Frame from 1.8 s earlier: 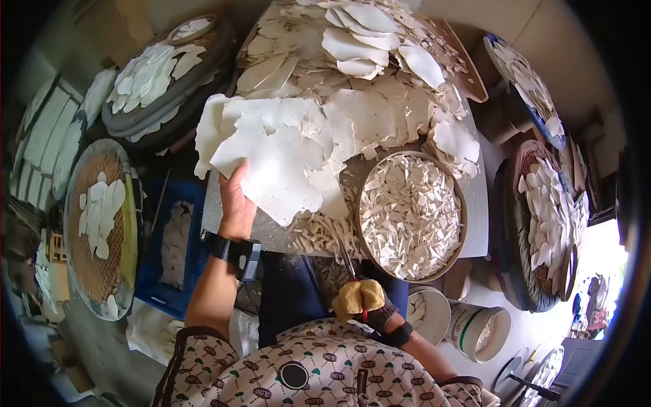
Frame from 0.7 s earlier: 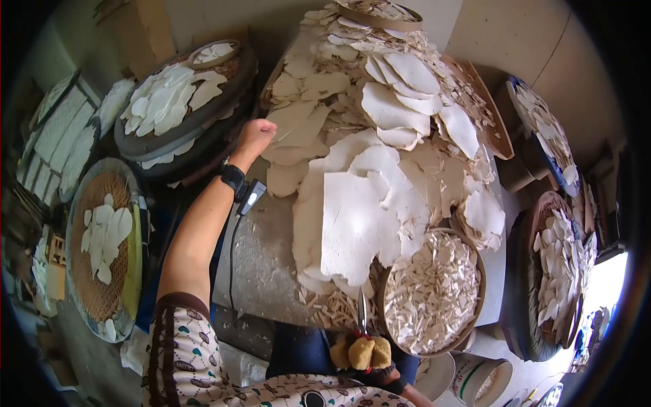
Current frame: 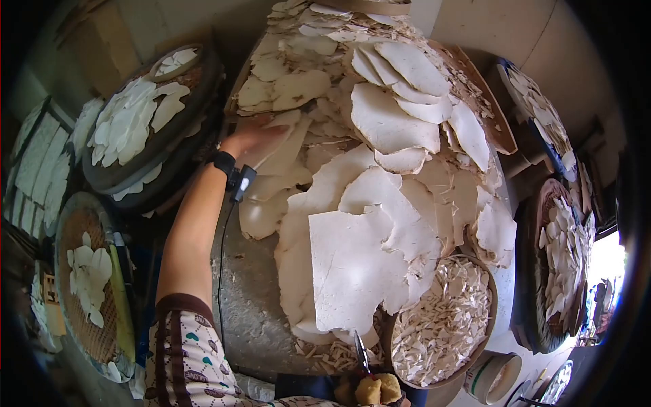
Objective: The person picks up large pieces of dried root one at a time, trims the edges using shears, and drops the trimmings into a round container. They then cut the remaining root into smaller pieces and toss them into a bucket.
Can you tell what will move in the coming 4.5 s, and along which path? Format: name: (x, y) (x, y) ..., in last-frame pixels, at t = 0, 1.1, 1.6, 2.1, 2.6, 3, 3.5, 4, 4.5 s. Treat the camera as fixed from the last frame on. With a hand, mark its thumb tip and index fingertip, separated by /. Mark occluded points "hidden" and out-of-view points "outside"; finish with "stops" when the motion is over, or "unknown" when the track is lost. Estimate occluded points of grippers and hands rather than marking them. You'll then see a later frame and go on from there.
large oval root slice: (273, 140) (293, 156) (330, 247) (322, 271) stops
white root slice with brown spot: (301, 86) (301, 86) (301, 86) (301, 86) (301, 86) (301, 86) (301, 86) (274, 91) (384, 276)
left hand: (283, 129)/(268, 120) (287, 148)/(286, 143) (337, 301)/(364, 278) (260, 133)/(274, 122) (252, 131)/(261, 124) (304, 210)/(317, 199) (284, 119)/(281, 99) (242, 100)/(242, 96) (321, 253)/(330, 237)
right hand: (356, 370)/(351, 358) (356, 384)/(350, 373) (355, 393)/(350, 382) (358, 380)/(353, 370) (360, 379)/(355, 369) (358, 388)/(352, 379) (363, 381)/(357, 372) (361, 386)/(355, 377) (356, 395)/(354, 382)

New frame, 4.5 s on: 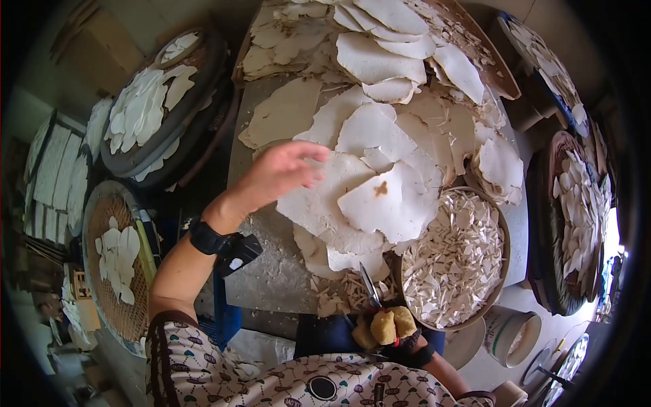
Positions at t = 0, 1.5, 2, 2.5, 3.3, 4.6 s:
shears with yellow padded handles: (378, 305) (418, 341) (419, 349) (419, 344) (431, 343) (420, 340)
small beige root scrap: hidden (332, 319) (311, 326) (273, 366) hidden hidden
left hand: (316, 167)/(325, 157) (332, 320)/(331, 313) (302, 334)/(306, 323) (267, 369)/(267, 359) (365, 309)/(368, 293) (350, 292)/(346, 278)
right hand: (371, 337)/(369, 323) (409, 374)/(413, 355) (410, 375)/(413, 361) (409, 373)/(414, 354) (426, 368)/(424, 355) (411, 371)/(413, 351)

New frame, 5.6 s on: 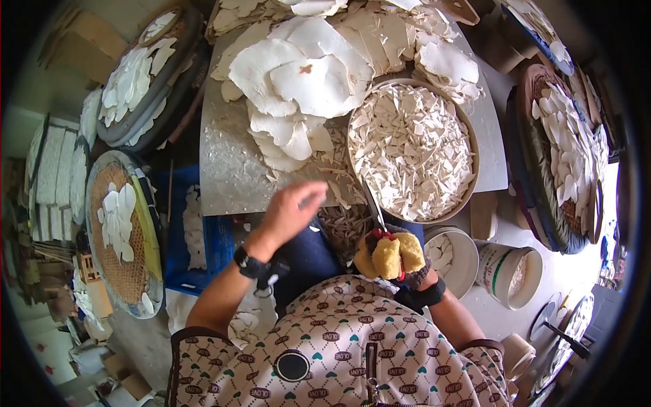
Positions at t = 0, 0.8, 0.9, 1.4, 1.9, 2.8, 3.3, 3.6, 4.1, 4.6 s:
shears with yellow padded handles: (380, 226) (414, 230) (407, 223) (376, 225) (372, 225) (369, 220) (370, 219) (365, 218) (347, 214) (348, 220)
white root slice with brown spot: (312, 83) (325, 93) (309, 85) (297, 99) (296, 88) (298, 135) (305, 151) (286, 152) (305, 169) (310, 172)
left hand: (323, 199)/(324, 188) (315, 120)/(317, 81) (313, 120)/(319, 90) (289, 142)/(292, 111) (291, 117)/(290, 94) (272, 137)/(273, 123) (276, 177)/(280, 169) (269, 171)/(255, 145) (288, 176)/(274, 152) (297, 179)/(283, 152)
right hand: (380, 261)/(378, 241) (411, 252)/(400, 238) (409, 247)/(397, 237) (375, 258)/(370, 237) (372, 260)/(369, 236) (384, 242)/(370, 232) (380, 242)/(367, 230) (376, 242)/(364, 231) (361, 238)/(348, 229) (365, 239)/(348, 231)

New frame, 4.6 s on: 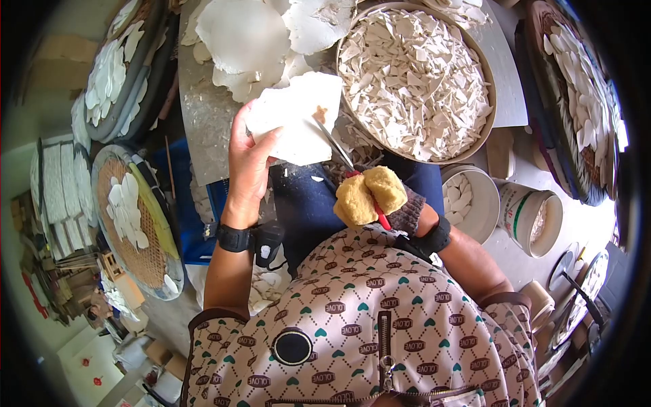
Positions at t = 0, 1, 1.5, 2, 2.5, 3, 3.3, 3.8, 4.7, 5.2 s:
shears with yellow padded handles: (350, 167) (335, 156) (331, 154) (326, 141) (340, 146) (351, 143) (370, 150) (389, 162) (405, 176) (400, 190)
white root slice with brown spot: (295, 118) (282, 106) (276, 112) (278, 110) (272, 118) (298, 130) (316, 126) (341, 130) (361, 143) (346, 148)
left hand: (281, 129)/(261, 101) (277, 125)/(282, 124) (278, 129)/(282, 127) (282, 128)/(283, 123) (271, 134)/(264, 121) (295, 146)/(269, 122) (316, 146)/(295, 111) (336, 146)/(326, 106) (340, 146)/(322, 109) (338, 155)/(296, 119)
right hand: (372, 189)/(352, 180) (362, 173)/(337, 169) (354, 175)/(333, 170) (327, 172)/(316, 169) (338, 179)/(330, 174) (343, 188)/(336, 174) (364, 185)/(357, 184) (379, 203)/(376, 187) (393, 211)/(388, 196) (382, 228)/(381, 213)

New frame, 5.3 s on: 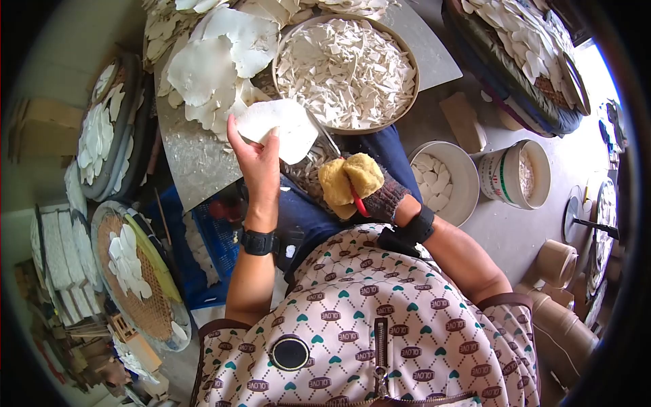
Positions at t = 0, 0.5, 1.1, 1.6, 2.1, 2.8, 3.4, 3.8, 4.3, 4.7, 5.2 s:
shears with yellow padded handles: (338, 153) (341, 141) (351, 131) (333, 139) (308, 139) (307, 147) (310, 146) (313, 142) (312, 141) (321, 146) (319, 157)
white root slice with brown spot: (278, 129) (291, 121) (304, 106) (289, 122) (272, 136) (259, 154) (251, 120) (263, 130) (269, 134) (261, 135) hidden
left hand: (275, 131)/(237, 115) (287, 118)/(258, 101) (300, 105)/(280, 89) (285, 124)/(270, 100) (266, 140)/(259, 115) (256, 149)/(266, 135) (244, 143)/(250, 131) (255, 142)/(238, 122) (255, 142)/(246, 123) (246, 130)/(254, 109) (477, 14)/outside
right hand: (337, 195)/(330, 179) (340, 180)/(335, 168) (348, 163)/(343, 156) (334, 178)/(329, 166) (314, 165)/(305, 162) (319, 180)/(312, 168) (320, 191)/(305, 166) (323, 173)/(307, 161) (318, 176)/(308, 166) (326, 174)/(319, 169) (324, 180)/(321, 176)

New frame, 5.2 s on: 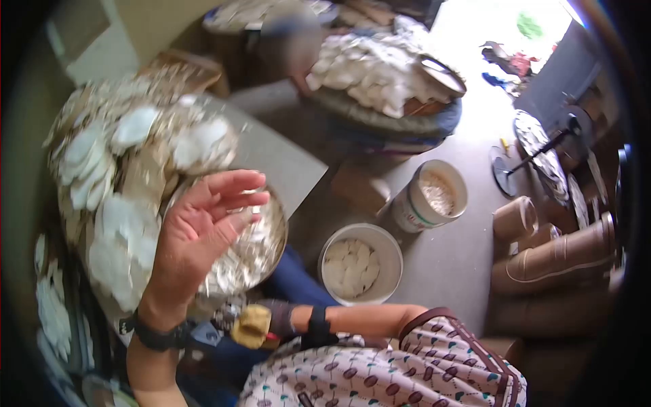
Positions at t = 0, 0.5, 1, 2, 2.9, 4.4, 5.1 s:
shears with yellow padded handles: (234, 317) (233, 332) (231, 341) (196, 327) (203, 319) (206, 322) (227, 392)
triangular brown-stained root offcut: (148, 312) (148, 312) (166, 298) (152, 325) (160, 330) (165, 324) (165, 327)
left hand: (246, 217)/(252, 174) (158, 331)/(157, 322) (185, 301)/(178, 305) (168, 325)/(160, 317) (177, 324)/(170, 316) (178, 317)/(173, 308) (175, 313)/(173, 311)
right hand: (247, 334)/(243, 330) (251, 345)/(243, 341) (252, 353)/(242, 347) (214, 351)/(207, 346) (220, 342)/(210, 337) (224, 345)/(214, 338) (251, 392)/(239, 385)

